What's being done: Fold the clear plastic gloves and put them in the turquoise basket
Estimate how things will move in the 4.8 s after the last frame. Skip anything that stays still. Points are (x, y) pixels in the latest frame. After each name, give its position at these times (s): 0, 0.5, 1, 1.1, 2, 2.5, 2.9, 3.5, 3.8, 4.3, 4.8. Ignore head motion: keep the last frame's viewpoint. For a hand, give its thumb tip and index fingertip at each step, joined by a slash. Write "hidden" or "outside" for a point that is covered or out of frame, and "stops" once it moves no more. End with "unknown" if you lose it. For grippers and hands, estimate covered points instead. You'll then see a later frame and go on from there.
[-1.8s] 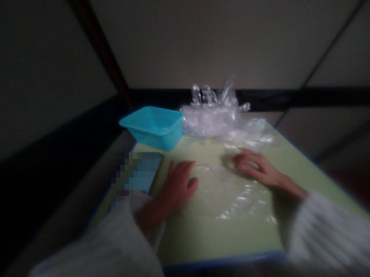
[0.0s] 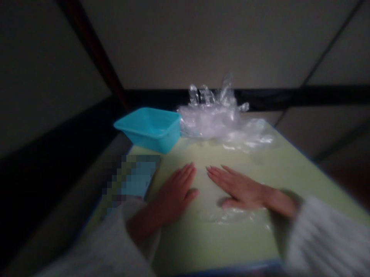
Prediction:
clear plastic glove: (215, 197) (221, 196) (224, 197) (224, 197) (219, 198) (212, 197) (208, 198) (214, 199) stops
left hand: (196, 191)/(197, 171) (193, 182)/(198, 173) (194, 183)/(199, 186) (194, 182)/(198, 185) (191, 180)/(196, 169) (192, 180)/(196, 169) (193, 183)/(196, 166) (198, 191)/(201, 172) (194, 183)/(195, 166) (191, 182)/(191, 164) (194, 187)/(195, 167)
right hand: (222, 209)/(209, 175) (240, 177)/(224, 162) (243, 173)/(227, 171) (243, 173)/(228, 170) (245, 185)/(230, 178) (245, 199)/(230, 195) (244, 211)/(224, 205) (237, 185)/(224, 178) (233, 181)/(222, 172) (230, 181)/(220, 164) (230, 185)/(221, 163)

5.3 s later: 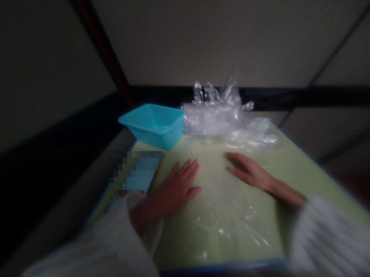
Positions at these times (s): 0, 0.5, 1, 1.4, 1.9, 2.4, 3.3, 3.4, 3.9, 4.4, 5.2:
left hand: (199, 189)/(201, 167) (199, 186)/(197, 163) (199, 184)/(197, 164) (198, 184)/(198, 165) (193, 172)/(191, 158) (187, 167)/(187, 159) (190, 166)/(191, 156) (192, 165)/(194, 159) (198, 161)/(198, 164) (197, 160)/(198, 161) (202, 165)/(201, 164)
right hand: (231, 170)/(226, 156) (224, 162)/(222, 150) (221, 154)/(224, 146) (223, 156)/(224, 147) (223, 152)/(225, 141) (225, 149)/(228, 144) (227, 151)/(230, 146) (227, 151)/(230, 146) (229, 159)/(229, 156) (229, 160)/(233, 163) (233, 156)/(234, 159)

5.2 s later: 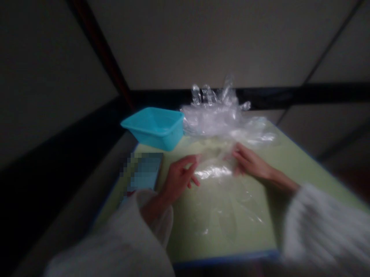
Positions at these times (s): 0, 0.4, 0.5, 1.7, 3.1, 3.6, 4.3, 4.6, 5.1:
clear plastic glove: (219, 189) (220, 189) (220, 189) (227, 194) (222, 194) (225, 192) (224, 188) (223, 190) (224, 191)
left hand: (201, 163)/(201, 163) (199, 164)/(200, 164) (199, 164)/(199, 164) (204, 178)/(210, 178) (201, 171)/(205, 169) (204, 177)/(209, 175) (205, 171)/(208, 169) (206, 171)/(208, 170) (206, 173)/(208, 172)
right hand: (231, 154)/(232, 158) (232, 157)/(233, 161) (232, 159)/(232, 162) (244, 173)/(250, 182) (236, 201)/(219, 183) (243, 165)/(241, 160) (230, 158)/(226, 150) (225, 160)/(225, 140) (228, 156)/(227, 145)

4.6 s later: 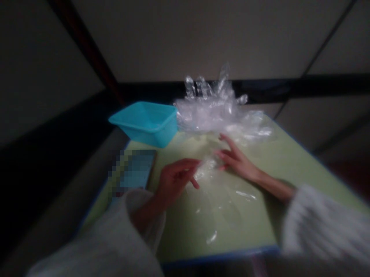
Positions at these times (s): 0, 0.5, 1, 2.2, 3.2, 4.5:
clear plastic glove: (217, 188) (218, 189) (226, 192) (223, 194) (219, 194) (215, 192)
left hand: (199, 169)/(202, 167) (198, 170)/(201, 170) (203, 184)/(210, 184) (214, 209)/(222, 211) (190, 181)/(193, 182) (182, 174)/(189, 171)
right hand: (219, 157)/(219, 136) (223, 153)/(221, 141) (244, 163)/(244, 165) (231, 172)/(222, 174) (231, 162)/(229, 163) (240, 173)/(228, 163)

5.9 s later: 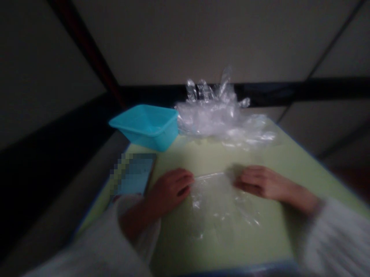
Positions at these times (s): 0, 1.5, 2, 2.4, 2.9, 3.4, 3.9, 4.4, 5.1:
left hand: (189, 185)/(194, 183) (189, 182)/(193, 186) (190, 186)/(195, 188) (188, 188)/(196, 188) (184, 186)/(196, 177) (188, 185)/(196, 181) (190, 187)/(198, 180) (191, 187)/(197, 170) (191, 184)/(197, 176)
right hand: (241, 187)/(236, 189) (239, 182)/(237, 185) (241, 185)/(239, 187) (244, 185)/(238, 186) (238, 184)/(224, 172) (240, 183)/(228, 176) (244, 178)/(233, 176) (243, 180)/(242, 185) (244, 186)/(241, 191)

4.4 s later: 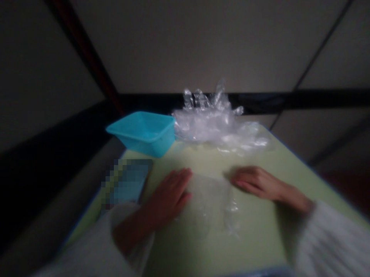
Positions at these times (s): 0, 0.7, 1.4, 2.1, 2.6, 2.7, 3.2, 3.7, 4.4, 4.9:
clear plastic glove: (210, 203) (209, 202) (199, 196) (199, 195) (200, 196) (203, 197) (210, 187) (209, 186) (207, 189) (206, 192)
left hand: (187, 194)/(193, 177) (187, 191)/(194, 183) outside/(231, 256) (209, 252)/(220, 252) (215, 273)/(223, 256) (213, 272)/(223, 251) (180, 187)/(190, 181) (191, 199)/(198, 190) (195, 208)/(196, 183) (196, 205)/(197, 179)
right hand: (238, 186)/(238, 191) (239, 192)/(237, 197) (223, 187)/(210, 179) (217, 189)/(205, 175) (202, 165)/(192, 159) (208, 164)/(199, 159) (236, 178)/(228, 173) (232, 188)/(227, 181) (231, 187)/(228, 183) (225, 190)/(214, 178)

